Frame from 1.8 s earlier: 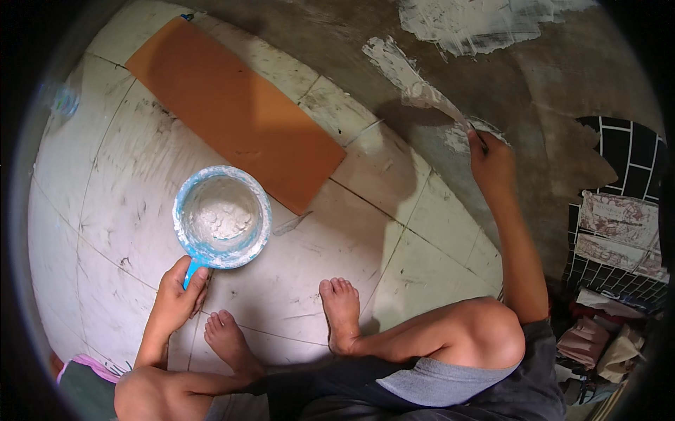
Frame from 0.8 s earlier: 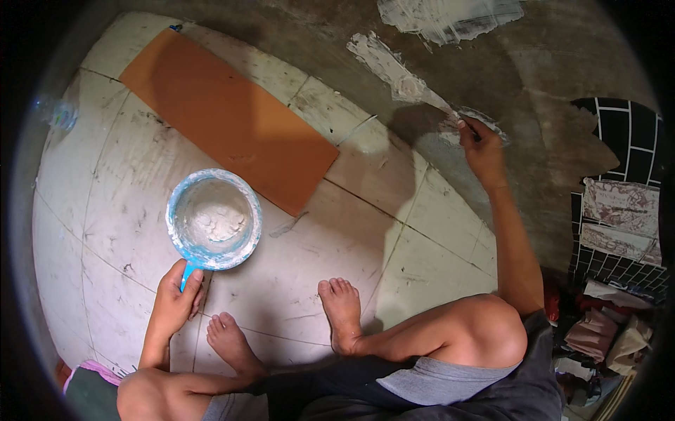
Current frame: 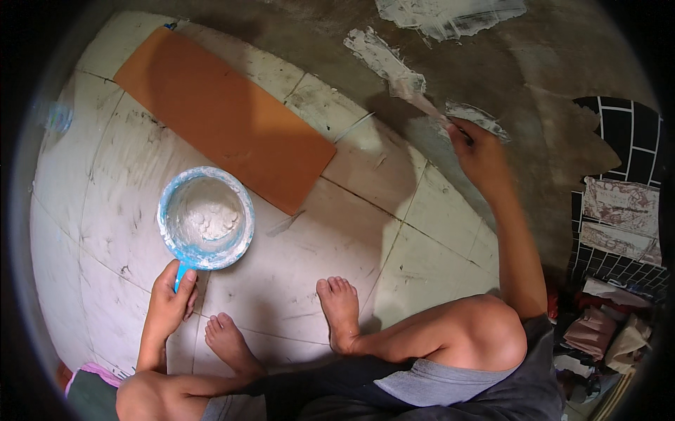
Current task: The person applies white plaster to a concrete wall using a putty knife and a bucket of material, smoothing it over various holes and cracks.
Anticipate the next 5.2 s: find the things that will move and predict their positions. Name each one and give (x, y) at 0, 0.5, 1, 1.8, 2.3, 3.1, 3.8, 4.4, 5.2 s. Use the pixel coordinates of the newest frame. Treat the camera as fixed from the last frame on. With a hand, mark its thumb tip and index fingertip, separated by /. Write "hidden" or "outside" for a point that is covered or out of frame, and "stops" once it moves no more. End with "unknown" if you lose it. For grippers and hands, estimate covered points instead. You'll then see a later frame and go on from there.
blue plastic scoop of plaster: (207, 219) (207, 218) (207, 218) (202, 217) (200, 218) (193, 214) (194, 220) stops
putty knife: (428, 107) (426, 113) (429, 112) (440, 97) (442, 88) (378, 75) (387, 69) (379, 78) (374, 80)
right hand: (454, 127)/(455, 121) (452, 133)/(453, 127) (459, 132)/(459, 125) (468, 121)/(470, 116) (468, 111)/(468, 109) (403, 97)/(411, 97) (406, 94)/(410, 97) (402, 104)/(406, 102) (392, 105)/(397, 105)

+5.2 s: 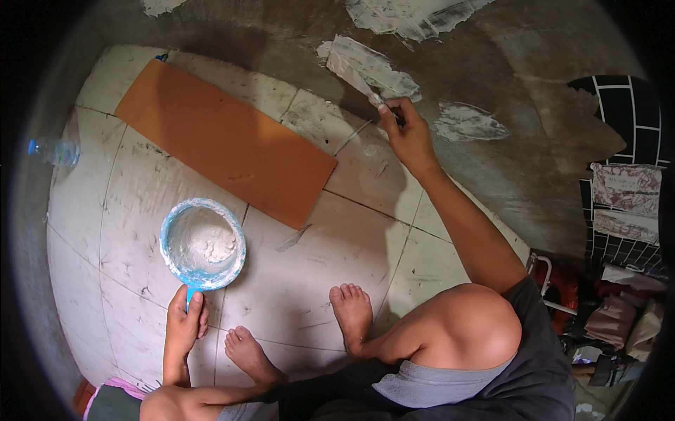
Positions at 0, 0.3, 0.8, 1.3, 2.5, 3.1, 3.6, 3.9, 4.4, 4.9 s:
putty knife: (362, 86) (415, 118) (408, 114) (422, 114) (375, 77) (399, 76) (322, 50) (368, 71) (374, 77) (390, 76)
right hand: (382, 109)/(388, 108) (432, 146)/(436, 146) (426, 139)/(430, 137) (440, 141)/(442, 141) (408, 99)/(411, 101) (423, 104)/(425, 103) (350, 59)/(362, 52) (389, 81)/(402, 78) (390, 95)/(402, 93) (409, 99)/(419, 99)

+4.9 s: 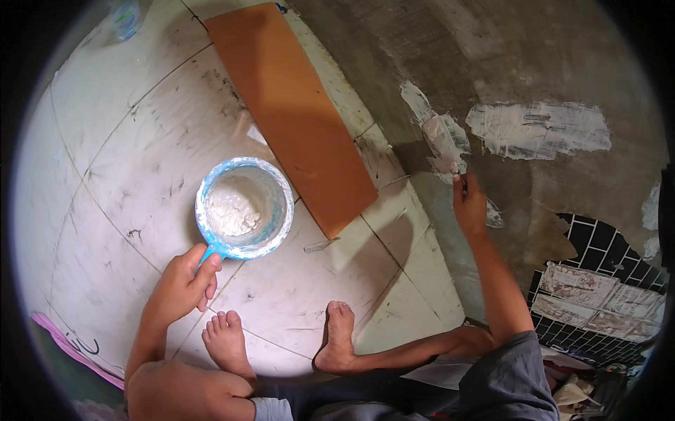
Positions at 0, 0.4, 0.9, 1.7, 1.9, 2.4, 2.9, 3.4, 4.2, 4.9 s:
putty knife: (448, 154) (447, 129) (449, 132) (456, 103) (435, 101) (427, 91) (426, 72) (414, 72) (398, 89) (394, 106)
right hand: (454, 177)/(457, 179) (473, 147)/(479, 146) (470, 146)/(476, 141) (478, 115)/(487, 113) (456, 109)/(464, 107) (449, 98)/(457, 97) (454, 104)/(452, 82) (447, 113)/(432, 83) (415, 144)/(412, 109) (412, 160)/(408, 125)

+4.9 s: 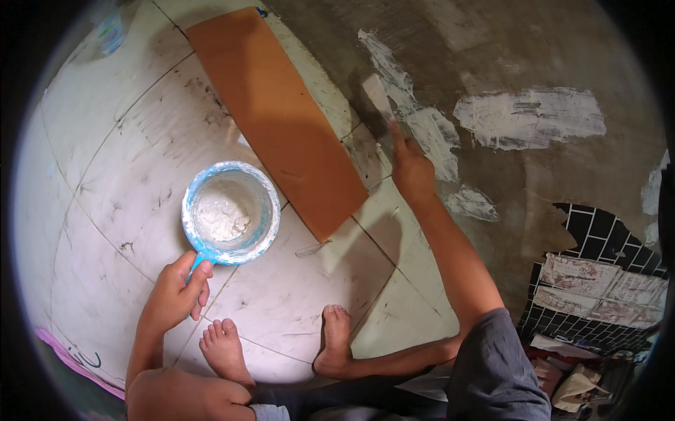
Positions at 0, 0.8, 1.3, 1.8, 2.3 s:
putty knife: (381, 103) (406, 133) (408, 126) (431, 164) (457, 200)
right hand: (402, 157)/(396, 121) (416, 181)/(418, 147) (420, 174)/(420, 145) (440, 206)/(440, 178) (456, 236)/(462, 214)

